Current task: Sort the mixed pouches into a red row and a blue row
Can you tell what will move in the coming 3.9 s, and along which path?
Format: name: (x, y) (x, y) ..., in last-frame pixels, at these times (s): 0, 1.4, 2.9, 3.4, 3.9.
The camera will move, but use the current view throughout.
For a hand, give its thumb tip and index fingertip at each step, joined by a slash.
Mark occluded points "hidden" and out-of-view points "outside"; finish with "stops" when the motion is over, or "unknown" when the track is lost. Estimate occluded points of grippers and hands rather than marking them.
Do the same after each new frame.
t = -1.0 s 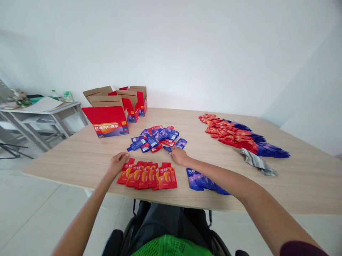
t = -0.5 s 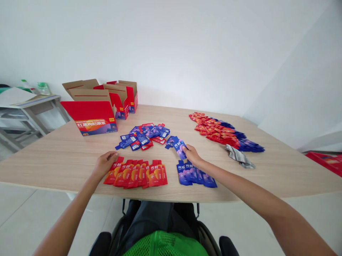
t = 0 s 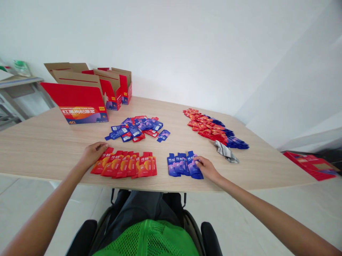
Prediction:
blue pouch: (164, 135) (163, 138) (172, 148) (186, 161) (185, 162)
blue pouch: hidden (118, 133) (114, 127) stops
blue pouch: hidden (113, 136) (110, 129) stops
left hand: (109, 146)/(108, 146) (109, 135)/(103, 136) (116, 133)/(107, 128) unknown
right hand: (196, 162)/(193, 161) (154, 148)/(157, 143) (173, 145)/(174, 145) (187, 168)/(183, 164) (178, 176)/(179, 169)

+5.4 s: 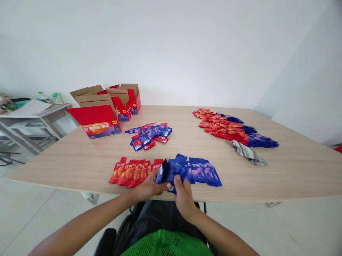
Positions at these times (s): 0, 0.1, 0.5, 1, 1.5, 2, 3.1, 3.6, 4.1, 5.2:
blue pouch: (176, 171) (198, 160) (225, 160) (217, 170) (229, 170) (229, 170) (229, 170) (229, 170) hidden hidden
blue pouch: (161, 172) (165, 173) (180, 178) (182, 173) (185, 169) (192, 174) (191, 167) (185, 158) stops
left hand: (172, 186)/(166, 182) (174, 177)/(174, 177) (177, 164)/(188, 168) unknown
right hand: (176, 172)/(166, 169) (201, 159)/(186, 156) (227, 155)/(215, 158) (213, 166)/(217, 170) (188, 170)/(187, 167) (196, 175)/(195, 168) (193, 164)/(193, 158) (206, 169)/(212, 160) (196, 178)/(201, 161) (196, 167)/(203, 154)

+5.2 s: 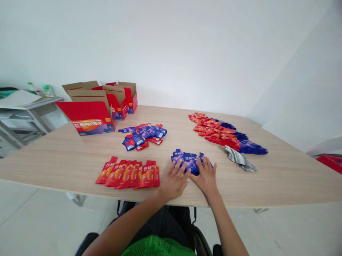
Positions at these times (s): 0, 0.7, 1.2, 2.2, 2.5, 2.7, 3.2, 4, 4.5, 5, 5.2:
blue pouch: hidden hidden hidden hidden hidden (151, 132) (150, 133) (171, 139) (180, 170) (154, 171) (145, 182)
blue pouch: hidden hidden hidden hidden hidden (146, 131) (147, 131) (169, 136) (183, 168) (156, 169) (139, 182)
left hand: (186, 183)/(190, 170) (122, 204)/(130, 174) (127, 185)/(133, 169) unknown
right hand: (188, 171)/(196, 158) (132, 220)/(129, 194) (131, 188)/(131, 173) (135, 182)/(134, 165) (140, 155)/(138, 148) (151, 142)/(144, 134) (151, 140)/(146, 135) (177, 137)/(176, 138) (189, 172)/(188, 172) (169, 181)/(162, 169) (153, 191)/(149, 182)

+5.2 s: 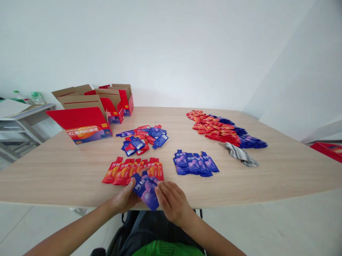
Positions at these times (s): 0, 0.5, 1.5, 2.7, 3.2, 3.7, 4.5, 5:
blue pouch: (150, 190) (175, 187) (191, 163) hidden hidden hidden hidden hidden
blue pouch: (144, 191) (169, 195) (179, 202) (206, 162) (204, 162) stops
left hand: (136, 177)/(151, 172) (169, 178)/(172, 175) (172, 176)/(181, 188) (177, 177)/(179, 187) (191, 178)/(186, 160) (191, 173)/(190, 159) stops
right hand: (160, 199)/(154, 190) (187, 199)/(173, 181) (184, 169)/(189, 160) (208, 168)/(207, 166) (209, 161)/(210, 159) (204, 163)/(203, 160) (202, 168)/(205, 159) (202, 168)/(204, 159)

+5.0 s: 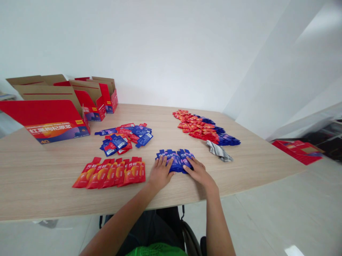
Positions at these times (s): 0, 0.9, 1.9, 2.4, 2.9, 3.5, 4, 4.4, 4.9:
blue pouch: (144, 140) (144, 140) (144, 140) (142, 141) (157, 138) (183, 159) (182, 160) (182, 161) hidden
right hand: (184, 166)/(187, 157) (125, 204)/(123, 186) (134, 182)/(128, 174) (149, 144)/(141, 139) (159, 136)/(158, 139) (184, 153)/(182, 151) (182, 158)/(181, 159) (177, 152)/(177, 154) (135, 149)/(130, 139)

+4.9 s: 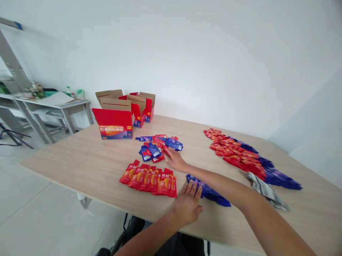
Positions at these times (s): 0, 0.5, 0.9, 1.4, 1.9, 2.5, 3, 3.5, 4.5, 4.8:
blue pouch: (154, 150) (153, 148) (159, 149) (173, 156) (224, 182) (225, 189) (225, 188) (222, 187) (216, 186) hidden
left hand: (205, 209)/(201, 187) (204, 216)/(200, 193) (204, 216)/(200, 193) (203, 215)/(200, 193) (202, 214)/(200, 191) (202, 212)/(203, 192) (202, 212)/(201, 192) (203, 212)/(201, 192) (205, 216)/(201, 193) (203, 233)/(199, 210)
right hand: (167, 159)/(165, 149) (157, 160)/(152, 156) (164, 161)/(159, 158) (178, 156)/(178, 158) (224, 177)/(229, 182) (230, 191)/(229, 192) (232, 186)/(224, 179) unknown

